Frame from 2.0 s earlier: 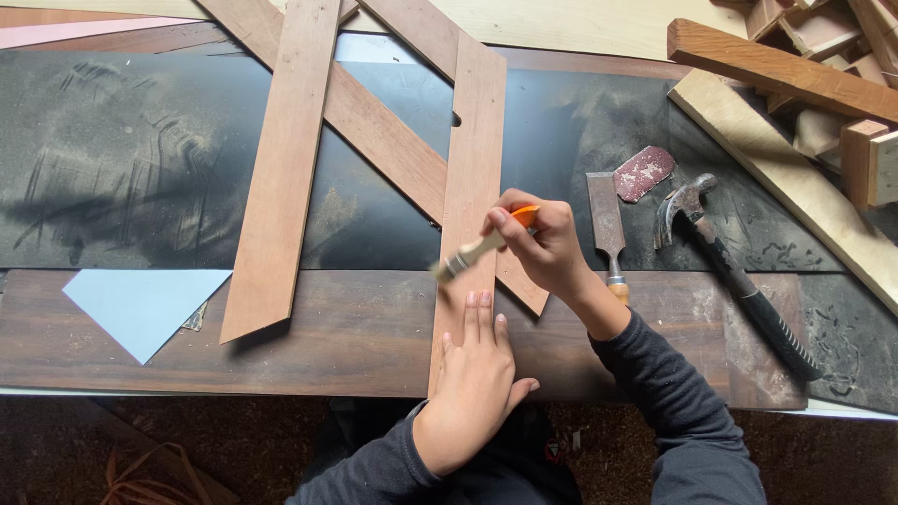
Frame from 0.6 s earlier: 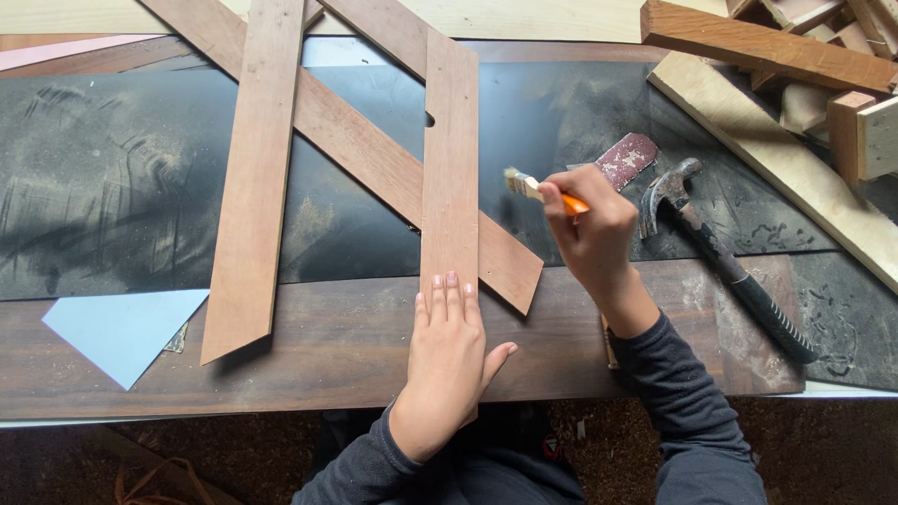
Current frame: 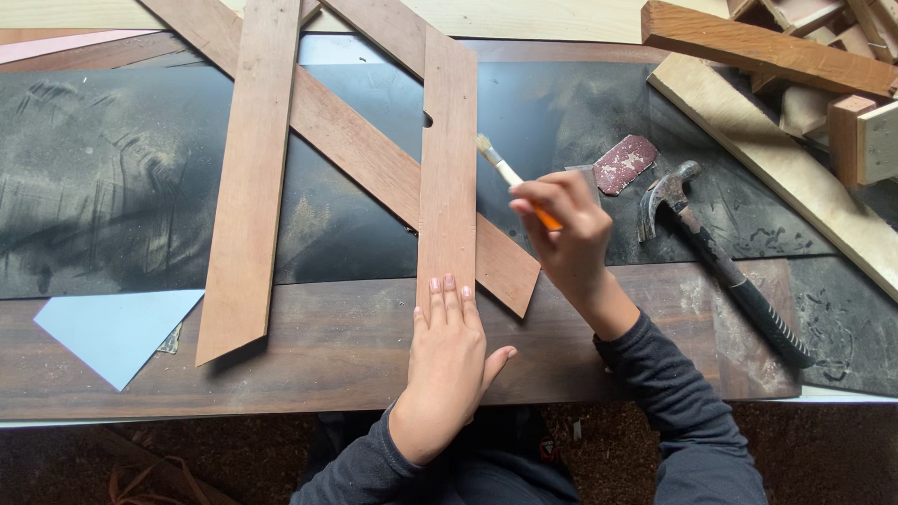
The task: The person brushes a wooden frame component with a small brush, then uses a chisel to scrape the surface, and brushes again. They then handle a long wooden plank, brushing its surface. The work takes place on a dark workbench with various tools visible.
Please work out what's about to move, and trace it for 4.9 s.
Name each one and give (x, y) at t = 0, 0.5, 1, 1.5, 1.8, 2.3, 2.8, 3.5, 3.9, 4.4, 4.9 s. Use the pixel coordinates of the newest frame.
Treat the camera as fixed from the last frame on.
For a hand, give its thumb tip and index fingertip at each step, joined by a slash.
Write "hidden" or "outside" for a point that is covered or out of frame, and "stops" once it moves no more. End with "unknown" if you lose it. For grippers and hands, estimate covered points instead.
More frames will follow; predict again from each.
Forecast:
small paintbrush with orange-tipped handle: (514, 180) (510, 229) (542, 224) (548, 213) (552, 211) (561, 241) (546, 239) (547, 241) (545, 248) (534, 258) (526, 218)
left hand: (515, 351)/(460, 283) (515, 353)/(460, 283) (516, 354)/(460, 284) (515, 353)/(459, 282) (514, 355)/(462, 281) (480, 285)/(454, 235) (459, 271)/(454, 240) (466, 350)/(465, 247) (435, 301)/(443, 272) (428, 291)/(430, 286) (433, 298)/(435, 282)
right hand: (513, 203)/(521, 192) (534, 205)/(526, 213) (569, 202)/(552, 211) (577, 205)/(565, 205) (583, 202)/(569, 203) (600, 222)/(584, 227) (578, 222)/(564, 227) (584, 226)/(565, 228) (580, 234)/(563, 234) (564, 246)/(548, 250) (548, 237)/(541, 227)

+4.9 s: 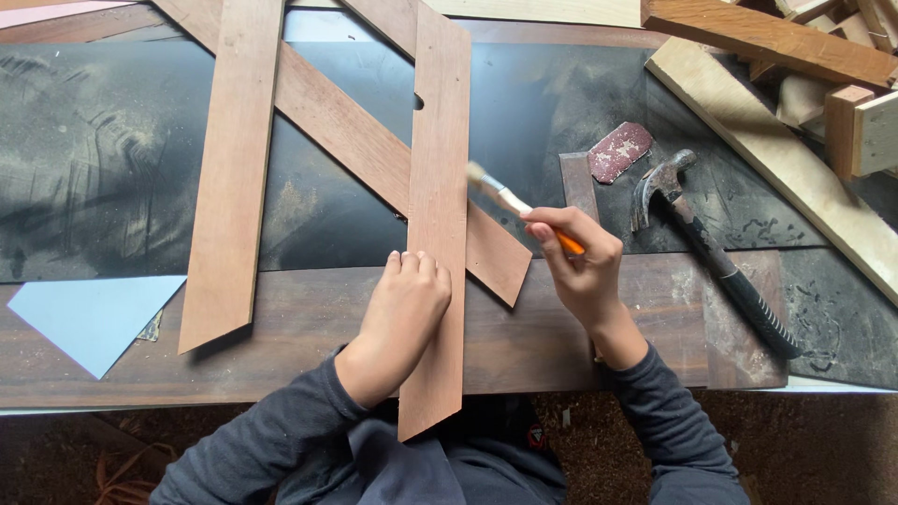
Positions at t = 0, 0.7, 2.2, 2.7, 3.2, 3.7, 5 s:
small paintbrush with orange-tipped handle: (519, 208) (544, 210) (653, 289) (636, 282) (622, 285) stops
wide chisel with wooden handle: (579, 189) (579, 189) (579, 189) (642, 258) (673, 251) (598, 281) (495, 333)
left hand: (424, 289)/(426, 273) (423, 292)/(426, 277) (600, 341)/(616, 286) (587, 325)/(616, 294) (612, 323)/(634, 281) (506, 332)/(505, 271) (466, 329)/(446, 270)
right hand: (541, 228)/(534, 217) (564, 228)/(555, 214) (651, 332)/(654, 312) (641, 333)/(641, 306) (604, 348)/(660, 293) (578, 332)/(575, 311) (527, 393)/(521, 372)

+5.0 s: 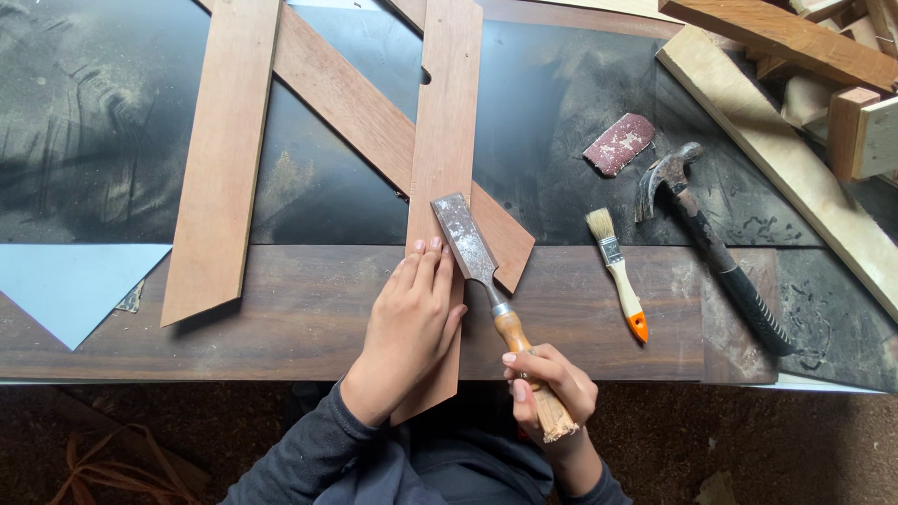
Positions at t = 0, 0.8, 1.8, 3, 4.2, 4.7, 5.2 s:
wide chisel with wooden handle: (501, 309) (499, 298) (486, 268) (481, 319) (496, 321) (501, 318) (513, 318)
left hand: (459, 308)/(442, 246) (459, 304)/(441, 243) (456, 306)/(443, 245) (452, 325)/(442, 237) stops
right hand: (519, 374)/(515, 353) (513, 350)/(513, 339) (499, 336)/(502, 324) (473, 389)/(478, 375) (494, 392)/(496, 380) (494, 393)/(503, 378) (508, 389)/(521, 372)

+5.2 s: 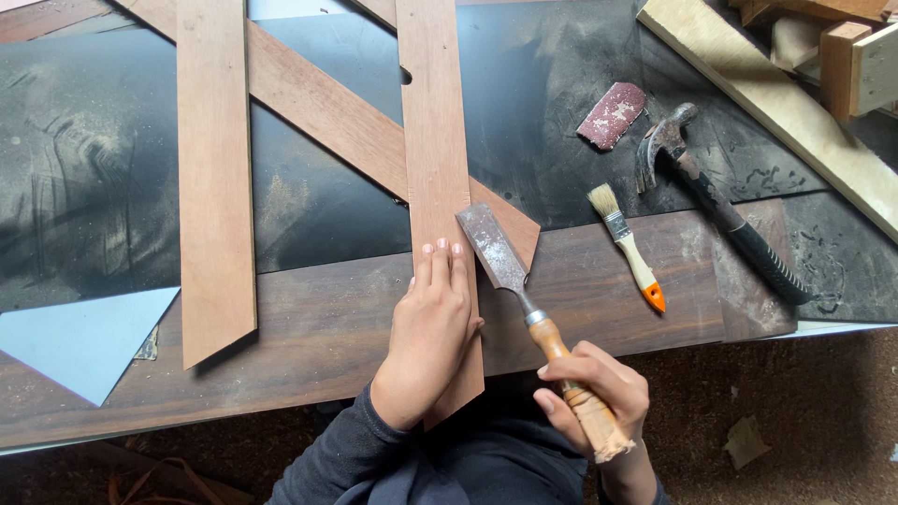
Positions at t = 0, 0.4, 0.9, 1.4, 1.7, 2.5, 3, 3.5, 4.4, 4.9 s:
wide chisel with wooden handle: (536, 318) (544, 313) (534, 307) (536, 309) (529, 319) (524, 317) (527, 322) (519, 311) (516, 319) (512, 314)
left hand: (475, 323)/(453, 244) (476, 325)/(454, 245) (476, 325)/(453, 246) (475, 325)/(452, 246) (474, 326)/(451, 245) (474, 321)/(453, 242) (474, 325)/(451, 245) (476, 324)/(452, 248) (453, 295)/(447, 257) (467, 311)/(447, 257)
right hand: (540, 388)/(551, 369) (560, 366)/(557, 336) (545, 363)/(541, 342) (549, 367)/(546, 353) (542, 377)/(538, 366) (541, 375)/(538, 366) (541, 369)/(535, 363) (539, 367)/(535, 360) (539, 376)/(536, 367) (530, 371)/(523, 360)

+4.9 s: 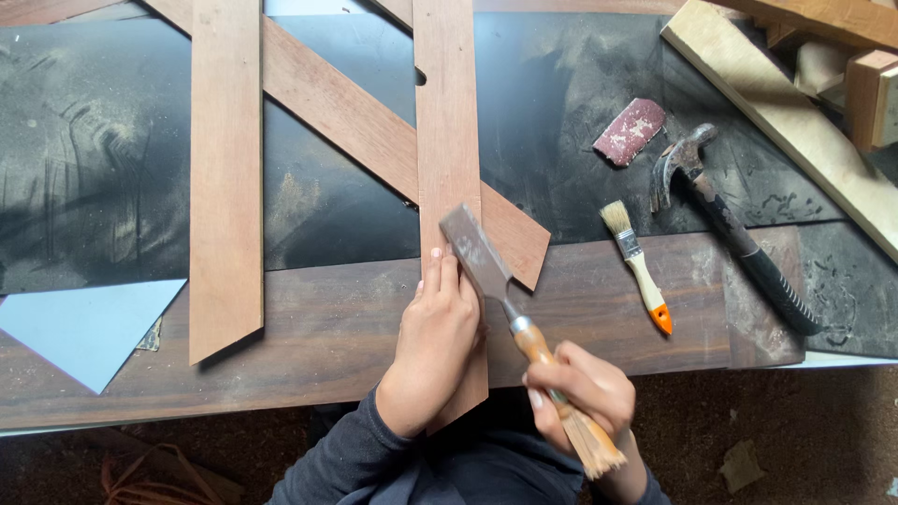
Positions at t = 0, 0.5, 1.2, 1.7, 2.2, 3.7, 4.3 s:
wide chisel with wooden handle: (521, 324) (520, 319) (518, 314) (521, 307) (504, 297) (525, 319) (533, 311)
left hand: (472, 317)/(455, 261) (459, 297)/(455, 261) (478, 326)/(457, 253) stops
right hand: (535, 382)/(529, 371) (536, 374)/(534, 365) (532, 371)/(530, 363) (537, 364)/(533, 351) (514, 353)/(515, 341) (539, 368)/(535, 358) (544, 363)/(541, 354)

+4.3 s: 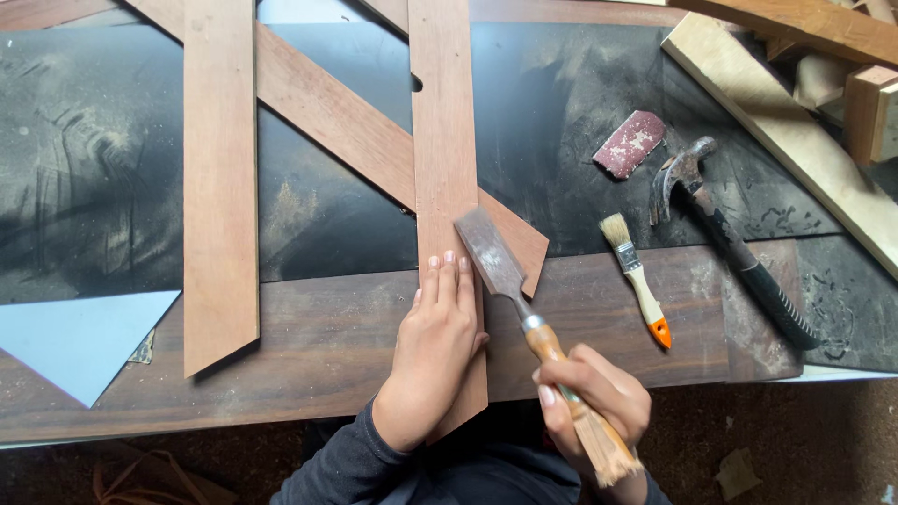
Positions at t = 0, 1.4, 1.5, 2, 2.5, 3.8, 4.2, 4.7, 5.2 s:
wide chisel with wooden handle: (533, 324) (539, 316) (536, 313) (534, 296) (520, 297) (515, 301) (518, 301) (523, 300) (517, 309)
right hand: (544, 377)/(541, 368) (553, 366)/(548, 355) (548, 362)/(544, 352) (544, 351)/(542, 339) (528, 354)/(526, 343) (526, 353)/(525, 347) (529, 351)/(527, 342) (539, 356)/(534, 342) (533, 361)/(528, 350)

